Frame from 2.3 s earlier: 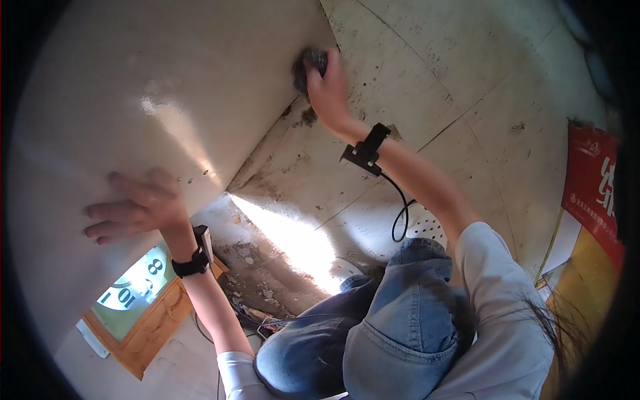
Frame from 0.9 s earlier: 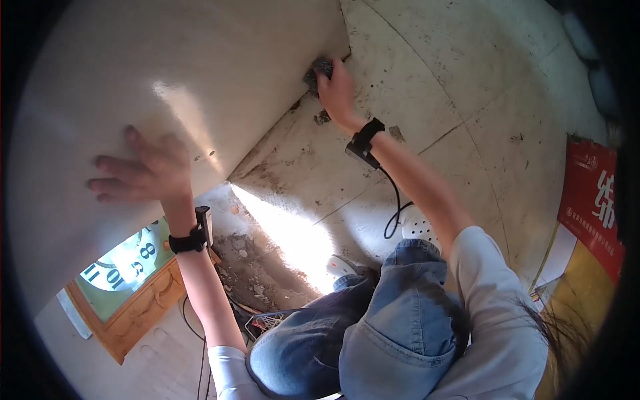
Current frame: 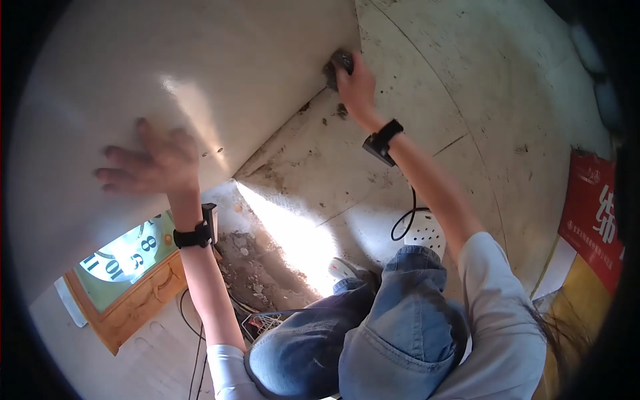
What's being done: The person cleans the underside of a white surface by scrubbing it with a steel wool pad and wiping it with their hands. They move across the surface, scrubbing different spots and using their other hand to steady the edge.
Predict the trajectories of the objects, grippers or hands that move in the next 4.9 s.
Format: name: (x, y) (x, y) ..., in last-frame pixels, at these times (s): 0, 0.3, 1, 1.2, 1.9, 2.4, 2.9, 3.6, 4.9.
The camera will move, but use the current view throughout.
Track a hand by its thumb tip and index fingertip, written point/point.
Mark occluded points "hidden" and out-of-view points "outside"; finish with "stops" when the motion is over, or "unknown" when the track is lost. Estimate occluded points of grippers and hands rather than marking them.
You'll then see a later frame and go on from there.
steel wool pad: (338, 68) (338, 73) (327, 70) (346, 74) (340, 78) (285, 93) (296, 85) (381, 44) (354, 47)
left hand: (175, 130)/(139, 117) (177, 133)/(143, 115) (179, 134)/(146, 118) (179, 132)/(145, 119) (179, 131)/(145, 121) (185, 132)/(160, 119) (176, 161)/(166, 145) (187, 200)/(163, 187) (214, 208)/(205, 190)
right hand: (335, 65)/(340, 57) (338, 70)/(343, 62) (329, 67)/(334, 57) (345, 70)/(352, 61) (339, 77)/(345, 65) (289, 101)/(292, 84) (300, 95)/(300, 94) (377, 40)/(393, 34) (351, 37)/(364, 43)

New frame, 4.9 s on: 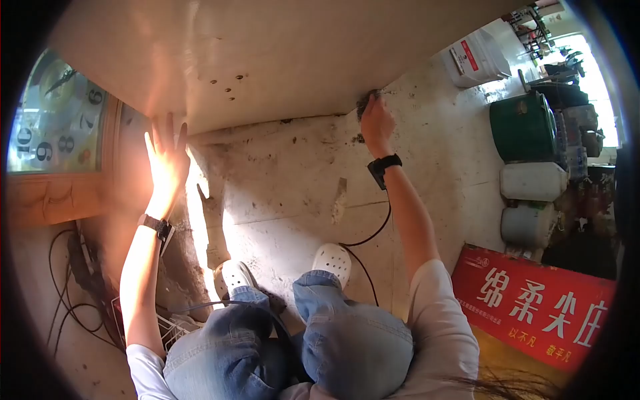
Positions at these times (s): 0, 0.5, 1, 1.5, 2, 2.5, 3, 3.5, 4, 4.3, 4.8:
steel wool pad: (367, 103) (376, 97) (377, 93) (375, 90) (367, 105) (366, 97) (381, 94) (355, 122) (307, 127) (331, 125) (302, 127)
right hand: (371, 97)/(373, 105) (384, 89)/(384, 101) (383, 90)/(385, 97) (379, 90)/(384, 85) (375, 102)/(376, 99) (371, 95)/(372, 90) (389, 90)/(392, 86) (363, 114)/(365, 112) (312, 115)/(318, 113) (337, 115)/(341, 116) (329, 117)/(322, 116)

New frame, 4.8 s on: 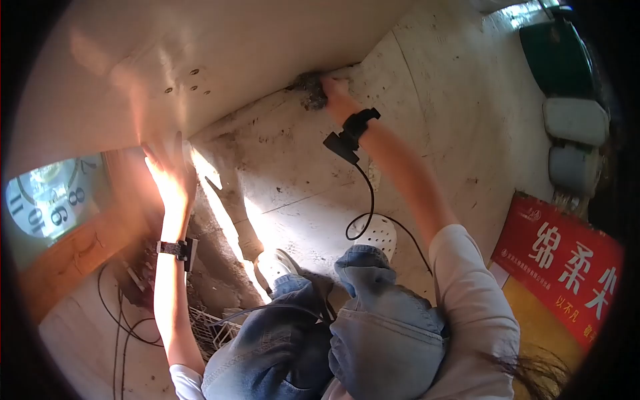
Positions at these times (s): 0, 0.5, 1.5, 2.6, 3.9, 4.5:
steel wool pad: (312, 89) (333, 81) (336, 81) (341, 69) (361, 55) (350, 73)
right hand: (340, 70)/(332, 70) (345, 69)/(338, 70) (340, 70)/(340, 72) (353, 54)/(356, 50) (371, 45)/(370, 46) (361, 56)/(360, 59)

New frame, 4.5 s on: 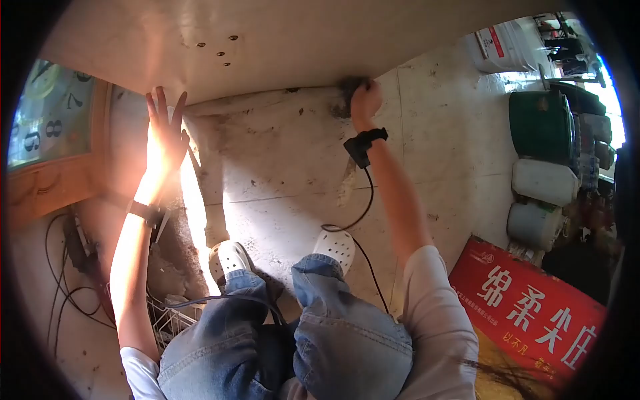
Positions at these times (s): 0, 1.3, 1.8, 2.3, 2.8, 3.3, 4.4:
steel wool pad: (351, 93) (273, 90) (260, 93) (351, 73) (305, 70) (262, 51) (489, 1)
left hand: (168, 128)/(181, 91) (150, 124)/(153, 91) (136, 92)/(116, 75) (138, 95)/(141, 80) (142, 102)/(140, 78) stops
right hand: (366, 81)/(364, 83) (293, 79)/(304, 71) (277, 78)/(273, 66) (356, 69)/(352, 60) (297, 66)/(298, 58) (257, 56)/(252, 50) outside

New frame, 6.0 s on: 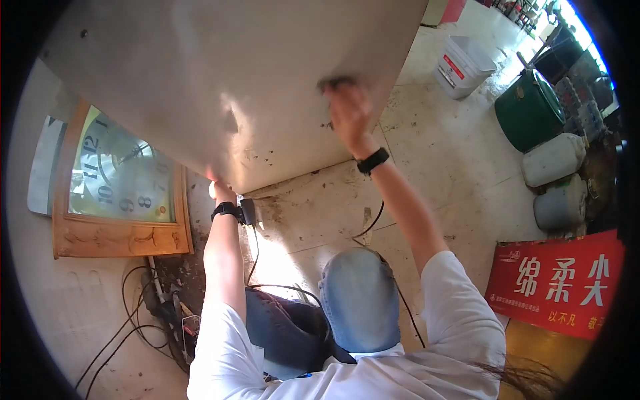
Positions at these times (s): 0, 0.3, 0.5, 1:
steel wool pad: (337, 87) (323, 106) (329, 66) (299, 64)
left hand: (218, 170)/(217, 165) (228, 178)/(225, 177) (218, 173)/(224, 173) (222, 169)/(228, 167)
right hand: (334, 99)/(328, 91) (324, 115)/(316, 111) (326, 80)/(319, 73) (298, 72)/(290, 69)

